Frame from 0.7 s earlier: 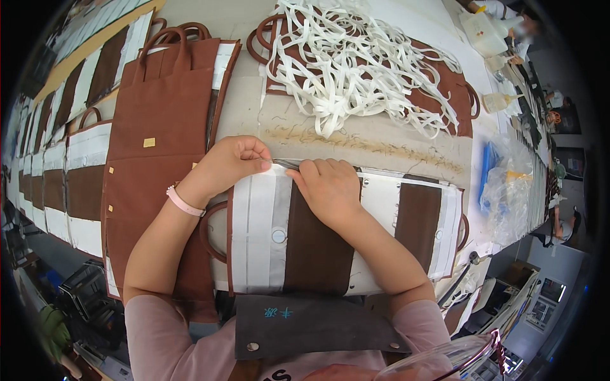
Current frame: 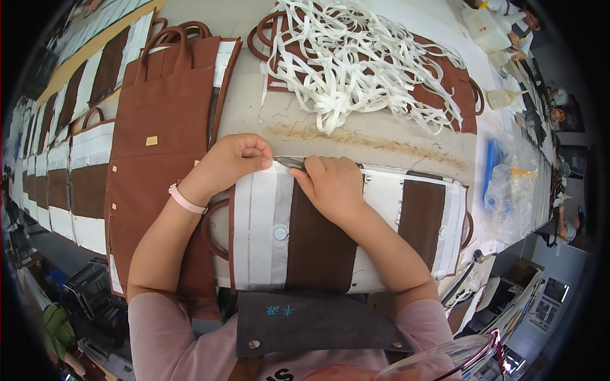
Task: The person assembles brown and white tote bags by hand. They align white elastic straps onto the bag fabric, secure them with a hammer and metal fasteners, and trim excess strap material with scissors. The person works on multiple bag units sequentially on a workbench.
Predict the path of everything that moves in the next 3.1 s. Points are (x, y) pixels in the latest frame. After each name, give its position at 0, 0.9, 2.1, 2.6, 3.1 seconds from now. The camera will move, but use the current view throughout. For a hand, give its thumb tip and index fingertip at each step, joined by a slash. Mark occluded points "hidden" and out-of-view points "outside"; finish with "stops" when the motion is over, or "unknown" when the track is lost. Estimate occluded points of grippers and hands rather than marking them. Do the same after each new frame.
small metal thread snips: (292, 163) (290, 163) (315, 212) (317, 205) (308, 190)
left hand: (270, 164)/(269, 161) (268, 165)/(268, 161) (284, 205)/(282, 215) (281, 211)/(294, 203) (273, 186)/(276, 177)
right hand: (292, 172)/(312, 174) (288, 172)/(307, 174) (311, 224)/(325, 227) (317, 219)/(331, 216) (302, 203)/(322, 210)

